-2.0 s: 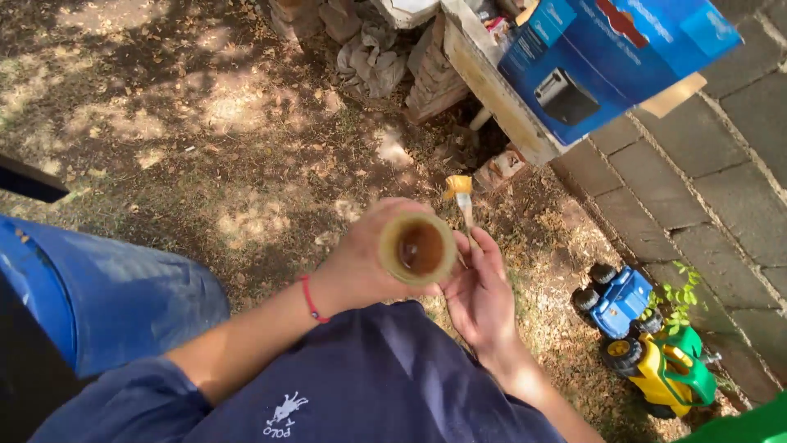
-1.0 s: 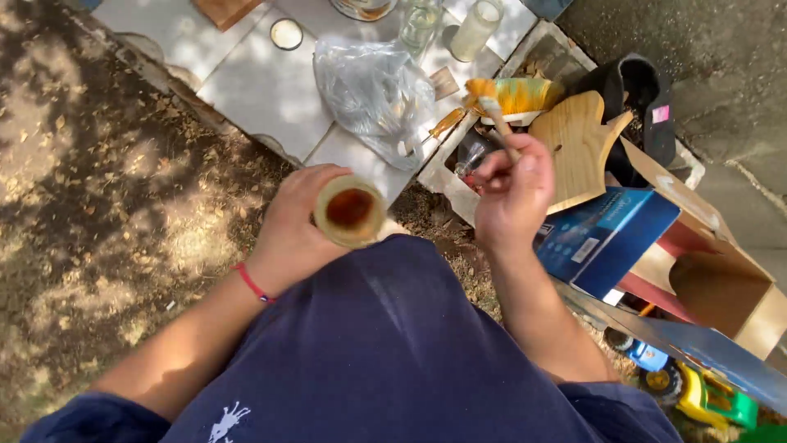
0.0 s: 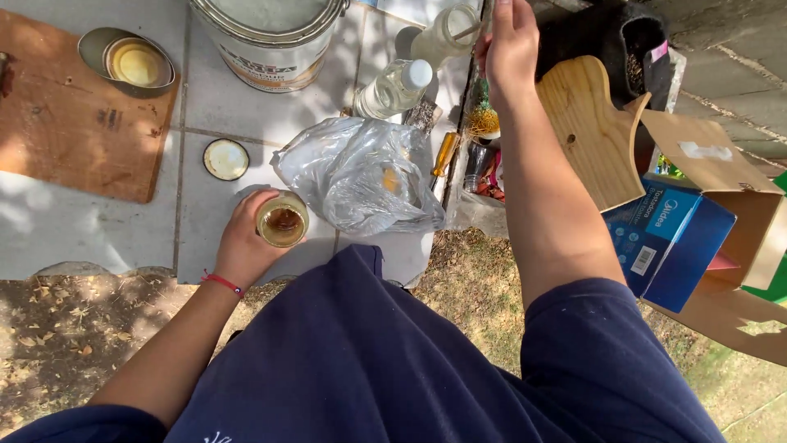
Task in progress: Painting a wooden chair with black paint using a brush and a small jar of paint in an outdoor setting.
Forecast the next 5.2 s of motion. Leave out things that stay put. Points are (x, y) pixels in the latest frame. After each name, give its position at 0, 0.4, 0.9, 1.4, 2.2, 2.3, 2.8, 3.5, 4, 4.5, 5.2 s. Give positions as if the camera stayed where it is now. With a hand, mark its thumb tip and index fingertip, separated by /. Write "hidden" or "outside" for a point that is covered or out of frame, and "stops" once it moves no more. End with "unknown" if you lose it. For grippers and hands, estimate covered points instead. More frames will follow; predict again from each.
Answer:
small yellowish jar of amber varnish: (282, 221) (281, 215) (285, 215) (256, 221) (265, 241) (266, 253) (270, 223) (244, 146) (226, 151) stops
small paintbrush: (469, 32) (464, 35) (464, 35) (464, 35) (464, 35) (464, 35) (464, 35) (464, 35) (399, 122) (316, 234) hidden
blue Arcor jar lid with white underside: (226, 159) (226, 159) (233, 160) (198, 243) (204, 248) (204, 267) (211, 241) (235, 147) (215, 143) stops
clear plastic bottle of solvent: (391, 91) (391, 91) (391, 91) (391, 91) (391, 91) (391, 91) (391, 91) (473, 123) (501, 283) (478, 265) (350, 272)
white bottle cap: (419, 74) (419, 74) (419, 74) (419, 74) (419, 74) (419, 74) (419, 74) (531, 128) (562, 278) (529, 266) (320, 261)
clear glass jar without lid: (445, 36) (445, 36) (445, 36) (445, 36) (445, 36) (445, 36) (445, 36) (445, 36) (396, 118) (319, 246) (231, 273)
left hand: (306, 243)/(282, 195) (274, 244)/(256, 178) (239, 183)/(225, 138) (204, 268)/(200, 188) (218, 287)/(209, 227) (210, 311)/(219, 247) (258, 291)/(259, 239) (279, 154)/(272, 117) (461, 94)/(464, 38) (331, 264)/(320, 216) (301, 295)/(266, 231)
right hand: outside/(490, 7) (448, 116)/(449, 93) (311, 257)/(312, 205) (260, 241)/(268, 206) (276, 258)/(280, 225) (267, 281)/(272, 236) (268, 270)/(264, 180) (448, 124)/(495, 97) (488, 292)/(516, 259) (459, 293)/(490, 243) (332, 305)/(351, 251)

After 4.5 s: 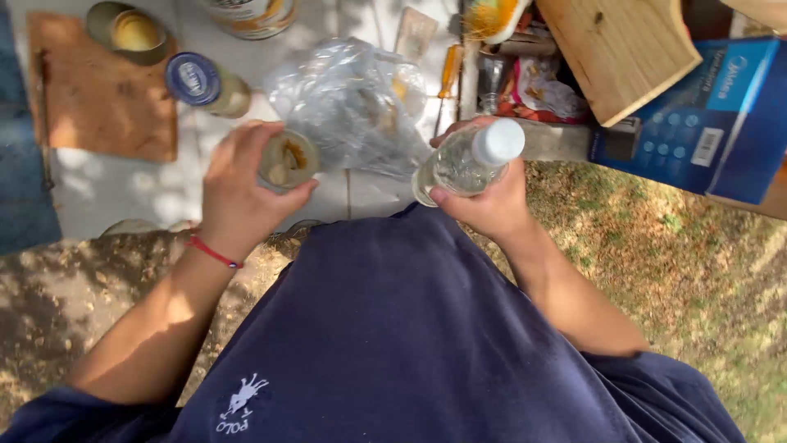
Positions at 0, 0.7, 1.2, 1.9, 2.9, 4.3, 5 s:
small paintbrush: (293, 156) hidden hidden hidden (260, 164) stops
clear plastic bottle of solvent: (461, 164) (344, 203) (327, 221) (329, 187) (329, 177) (325, 190) (321, 185)
white bottle cap: (500, 140) (312, 188) (257, 221) (254, 190) hidden (229, 200) (247, 191)
clear glass jar without lid: (287, 161) (230, 167) stops
left hand: (311, 185)/(283, 131) (290, 220)/(242, 156) (282, 222)/(250, 212) (260, 210)/(261, 177) (186, 160)/(195, 158) (238, 216)/(233, 185) (260, 207)/(250, 186)
right hand: (432, 189)/(461, 129) (330, 233)/(341, 178) (316, 250)/(309, 194) (326, 211)/(327, 165) (334, 203)/(334, 156) (316, 214)/(315, 166) (294, 214)/(325, 158)

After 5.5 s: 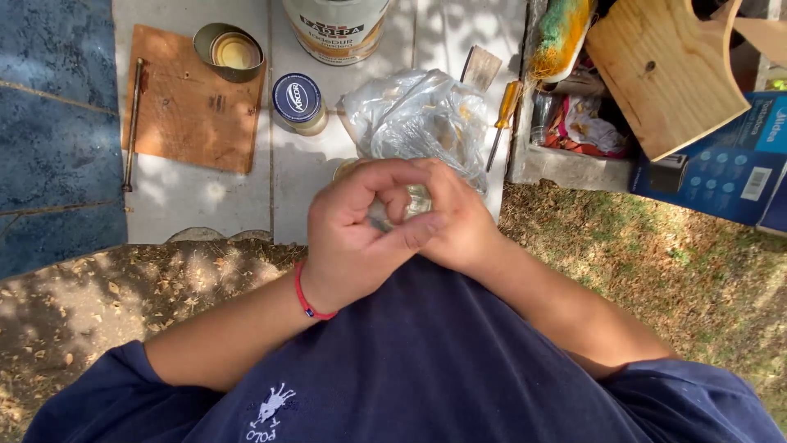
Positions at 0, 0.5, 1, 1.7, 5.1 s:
clear plastic bottle of solvent: (416, 203) hidden hidden hidden (450, 15)
clear glass jar without lid: (348, 171) (348, 171) (359, 184) (358, 181) (666, 375)
left hand: (443, 230)/(424, 179) (353, 158)/(345, 102) (376, 203)/(354, 162) (371, 198)/(351, 162) outside/(644, 303)

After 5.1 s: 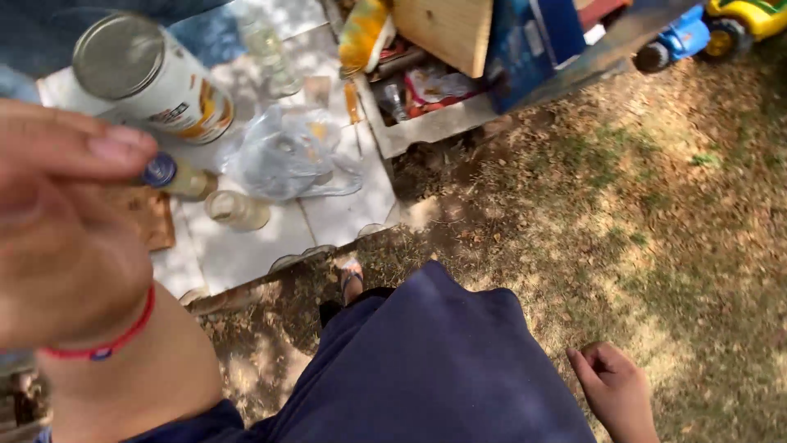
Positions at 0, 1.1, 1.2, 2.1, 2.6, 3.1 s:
clear glass jar without lid: (237, 209) (278, 220) (277, 221) (275, 219) (273, 219) (268, 218)
left hand: outside/(109, 153) (271, 224)/(249, 194) (271, 225)/(248, 193) (265, 224)/(243, 191) (265, 222)/(240, 191) (258, 230)/(224, 186)
right hand: (571, 354)/(585, 376) (242, 202)/(244, 206) (238, 201)/(241, 206) (231, 206)/(236, 214) (233, 204)/(240, 213) (269, 202)/(279, 203)

